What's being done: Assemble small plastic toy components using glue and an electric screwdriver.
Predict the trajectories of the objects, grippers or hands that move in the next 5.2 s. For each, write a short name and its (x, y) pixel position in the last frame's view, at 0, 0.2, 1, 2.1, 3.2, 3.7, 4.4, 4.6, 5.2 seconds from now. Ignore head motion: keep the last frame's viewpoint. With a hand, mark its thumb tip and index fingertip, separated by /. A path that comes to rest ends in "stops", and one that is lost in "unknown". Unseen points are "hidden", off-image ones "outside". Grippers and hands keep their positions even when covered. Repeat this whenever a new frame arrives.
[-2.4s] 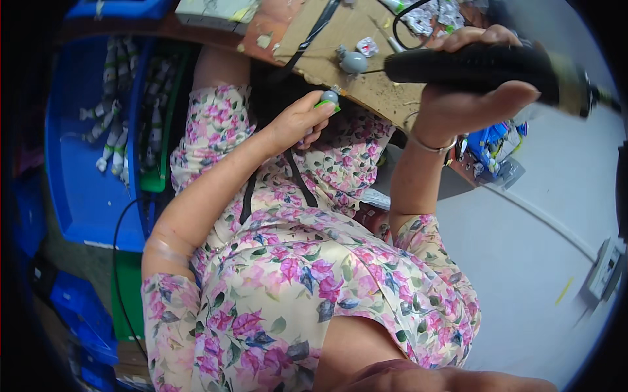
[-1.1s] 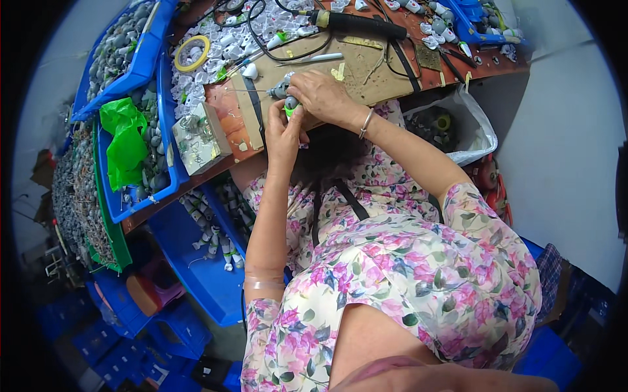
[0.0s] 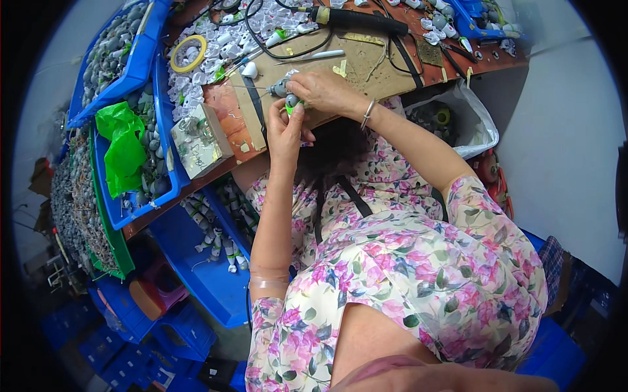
white toy body with green collar: (292, 108) (294, 108) (292, 121) (336, 81) (323, 85) (338, 57) (338, 57) (319, 69) (302, 112)
gray round toy head: (280, 89) (281, 88) (281, 89) (274, 97) hidden hidden hidden hidden (265, 101)
left hand: (300, 105)/(294, 102) (301, 104)/(295, 102) (282, 108)/(290, 108) (278, 97)/(280, 84) (291, 98)/(289, 93) (291, 95)/(291, 92) (292, 92)/(292, 90) (286, 89)/(286, 86) (306, 111)/(288, 102)
right hand: (289, 90)/(296, 89) (291, 88)/(298, 87) (275, 63)/(283, 56) (322, 77)/(319, 82) (324, 85)/(308, 81) (308, 91)/(305, 84) (307, 91)/(302, 80) (330, 72)/(321, 57) (318, 122)/(314, 107)

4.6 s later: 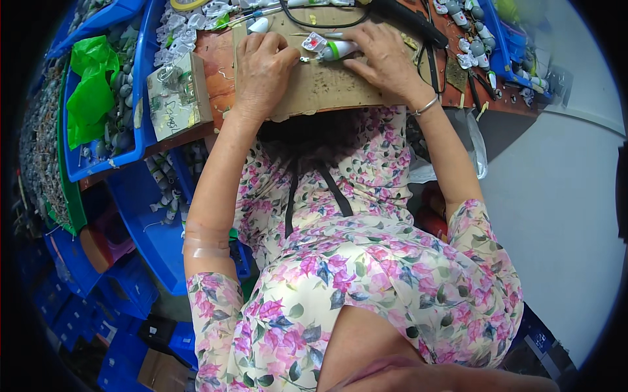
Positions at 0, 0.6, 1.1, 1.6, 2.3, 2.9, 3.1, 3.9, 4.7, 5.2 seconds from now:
white toy body with green collar: (339, 49) (305, 90) (279, 114) (267, 110) (262, 105) (253, 84) (259, 85) (256, 87) (253, 111) (254, 111)
gray round toy head: hidden (270, 69) (270, 69) (284, 63) (290, 65) (299, 34) (319, 44) stops
tiny green wired circuit board: (304, 60) hidden hidden (286, 71) (279, 66) (273, 62) (273, 62) (273, 74) stops
left hand: (294, 58)/(295, 56) (309, 90)/(292, 75) (285, 124)/(280, 96) (279, 108)/(275, 87) (258, 98)/(258, 88) (248, 74)/(257, 68) (252, 75)/(262, 68) (269, 78)/(269, 73) (267, 76)/(264, 76) (269, 78)/(265, 77)
right hand: (350, 56)/(347, 37) (319, 106)/(320, 89) (286, 80)/(287, 91) (294, 50)/(287, 49) (298, 83)/(283, 71) (293, 47)/(289, 39) (283, 63)/(284, 72) (279, 72)/(281, 81) stops

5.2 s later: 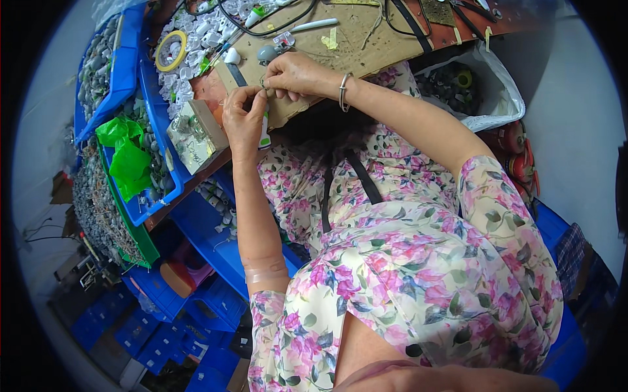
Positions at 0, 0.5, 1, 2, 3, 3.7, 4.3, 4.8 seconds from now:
white toy body with green collar: (263, 125) (261, 115) (257, 114) (250, 112) (317, 77) (256, 38) stops
gray round toy head: (268, 54) (268, 54) (268, 54) (268, 54) (255, 58) (257, 88) stops
left hand: (263, 93)/(260, 94) (276, 109)/(253, 95) (270, 111)/(252, 98) (259, 109)/(247, 94) (261, 69)/(272, 49) (272, 93)/(263, 79) (269, 99)/(259, 85) (266, 100)/(258, 86)
right hand: (266, 84)/(271, 89) (269, 79)/(270, 81) (268, 95)/(272, 89) (313, 59)/(312, 47) (321, 84)/(308, 64) outside outside outside

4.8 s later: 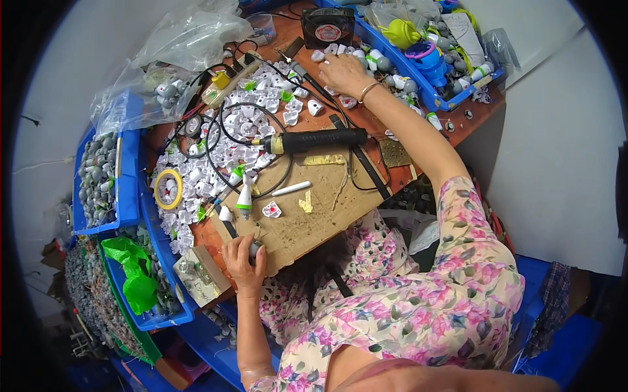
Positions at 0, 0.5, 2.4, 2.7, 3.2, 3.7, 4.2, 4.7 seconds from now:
black electric screwdriver: (316, 141) (316, 141) (316, 141) (316, 141) (316, 141) (312, 139) (289, 145) (294, 161)
gray and black soldering iron: (306, 76) (306, 76) (297, 68) (312, 92) (312, 92) (312, 92) (312, 92) (302, 69)
right hand: (319, 76)/(324, 71) (346, 22)/(351, 12) (290, 79)/(285, 73) (327, 137)/(318, 132) (296, 199)/(291, 193) (333, 132)/(329, 118) (299, 148)/(308, 134) (311, 74)/(309, 69)

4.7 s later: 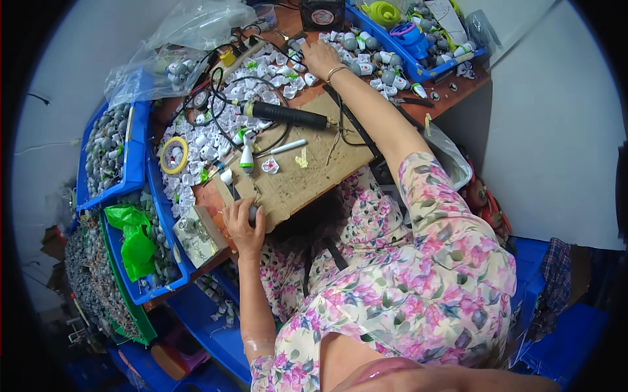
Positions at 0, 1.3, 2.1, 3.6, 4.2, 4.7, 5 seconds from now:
gray round toy head: (252, 213) (252, 204) (259, 205) (255, 199) (256, 200) hidden hidden
gray and black soldering iron: (298, 48) (451, 101) (295, 176) (265, 189) (317, 183) (316, 188) (314, 198)
left hand: (258, 208)/(252, 200) (258, 201)/(250, 191) (262, 197)/(259, 198) stops
right hand: (306, 54)/(305, 50) (455, 98)/(433, 75) (312, 204)/(306, 201) (286, 207)/(279, 204) (341, 197)/(331, 183) (336, 202)/(327, 189) (337, 205)/(326, 202)

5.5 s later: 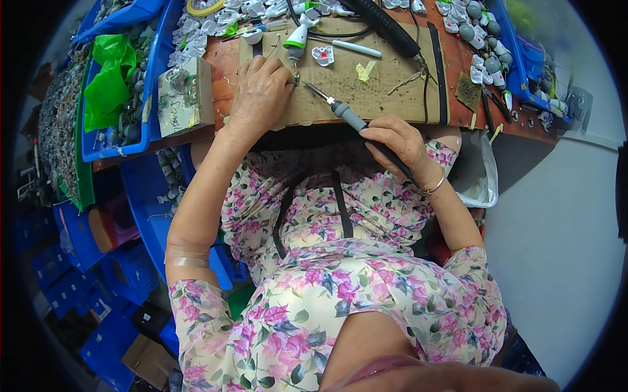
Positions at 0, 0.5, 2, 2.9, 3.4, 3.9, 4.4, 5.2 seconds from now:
gray and black soldering iron: (352, 119) (349, 118) outside (432, 27) stops
left hand: (289, 84)/(286, 81) (289, 85)/(288, 82) (284, 90)/(284, 86) (281, 95)/(281, 90) (285, 86)/(284, 82) (288, 88)/(286, 82) (289, 87)/(288, 83) (285, 84)/(282, 81)
right hand: (370, 143)/(365, 132) (369, 142)/(361, 132) (435, 3)/outside outside (424, 3)/outside (299, 87)/(302, 80) (300, 86)/(307, 81) (298, 79)/(302, 73)

